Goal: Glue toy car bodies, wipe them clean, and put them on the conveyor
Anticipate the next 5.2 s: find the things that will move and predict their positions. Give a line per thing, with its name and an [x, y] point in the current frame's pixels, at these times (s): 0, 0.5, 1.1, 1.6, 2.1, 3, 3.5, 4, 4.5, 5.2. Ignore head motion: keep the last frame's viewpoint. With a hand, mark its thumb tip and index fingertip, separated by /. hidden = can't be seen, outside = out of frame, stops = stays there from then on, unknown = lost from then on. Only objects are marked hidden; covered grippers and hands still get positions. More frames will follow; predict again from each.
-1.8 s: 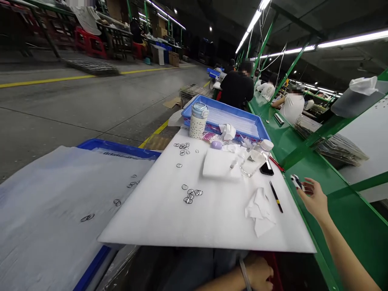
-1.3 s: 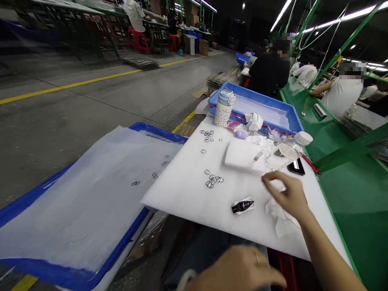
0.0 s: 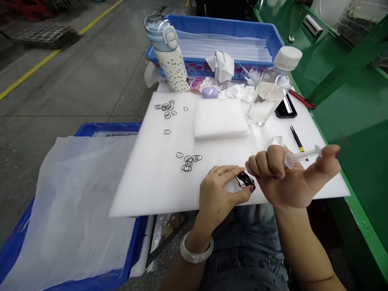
black and white toy car body: [245, 180] [243, 181] [244, 181] [244, 181] [244, 185] [233, 172] [231, 173] [230, 172] stops
glue syringe: [292, 159] [284, 161] [285, 164] [285, 168] [276, 126] [215, 107] stops
white wiping cloth: [277, 142] [277, 142] [277, 142] [277, 142] [277, 142] [277, 142] [315, 140] [295, 151] [316, 121] [275, 123]
left hand: [246, 186]/[246, 171] [246, 186]/[247, 173] [245, 186]/[245, 172] [244, 186]/[246, 173] [247, 195]/[245, 175] [239, 178]/[239, 161] [237, 177]/[239, 160] [257, 160]/[255, 162] [293, 139]/[258, 147] [273, 136]/[252, 151]
right hand: [352, 136]/[286, 176] [313, 138]/[282, 175] [322, 139]/[283, 177] [327, 139]/[283, 181] [302, 71]/[251, 135] [312, 97]/[309, 103] [271, 140]/[280, 140] [274, 149]/[278, 148] [311, 80]/[303, 83] [284, 108]/[283, 95]

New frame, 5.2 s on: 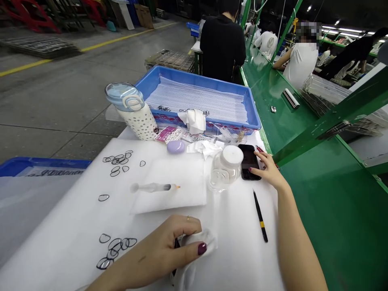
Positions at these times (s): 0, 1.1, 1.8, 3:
white wiping cloth: [197, 255] [202, 247] [199, 246] hidden
left hand: [210, 245]/[189, 256] [204, 247]/[191, 258] [197, 246]/[192, 252] unknown

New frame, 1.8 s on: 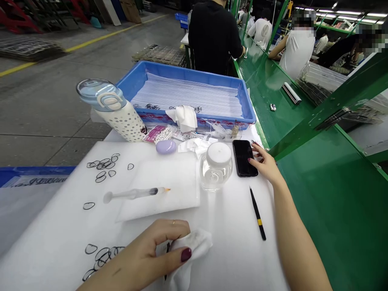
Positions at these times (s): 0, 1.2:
right hand: [249, 158]/[250, 144] [247, 162]/[244, 151]

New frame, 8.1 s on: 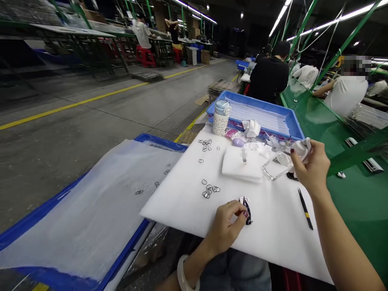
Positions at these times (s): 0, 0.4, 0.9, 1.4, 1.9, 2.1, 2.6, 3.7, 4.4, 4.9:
black and white toy car body: [246, 210] [246, 210] [246, 210] [246, 210] [246, 210] [246, 210] [246, 210] [244, 211] [243, 213] [241, 218]
white wiping cloth: [301, 150] [314, 163] [329, 180] [309, 156] [243, 214] [236, 218] [272, 218] [253, 213] [254, 214] [249, 223]
clear bottle with white cap: [281, 164] [300, 164] [327, 164] [287, 161] stops
small black-rimmed clear window piece: hidden hidden hidden [235, 212] [231, 215] [232, 216] [240, 207] [244, 207] hidden hidden
left hand: [246, 213]/[248, 222] [214, 188]/[221, 185] [217, 188]/[221, 193] [235, 211]/[234, 209] [232, 212]/[233, 212] [237, 214]/[235, 212] [243, 210]/[241, 206] [242, 213]/[246, 205] [242, 215]/[247, 200] [241, 218]/[246, 206]

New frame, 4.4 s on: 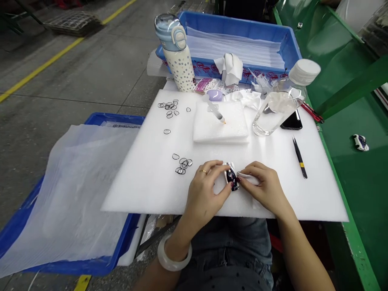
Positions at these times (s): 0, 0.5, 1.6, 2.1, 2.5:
black and white toy car body: [232, 177] [232, 181] outside stops
black and white toy car body: [361, 142] [361, 142] [361, 142] outside [221, 185]
white wiping cloth: [244, 176] [239, 186] [272, 158] stops
left hand: [227, 182]/[232, 166] [229, 184]/[232, 172] [223, 182]/[229, 177] [224, 181]/[232, 172] [216, 185]/[219, 168]
right hand: [240, 177]/[238, 177] [243, 192]/[235, 186] [383, 191]/outside [346, 159]/[354, 150] [225, 155]/[225, 149]

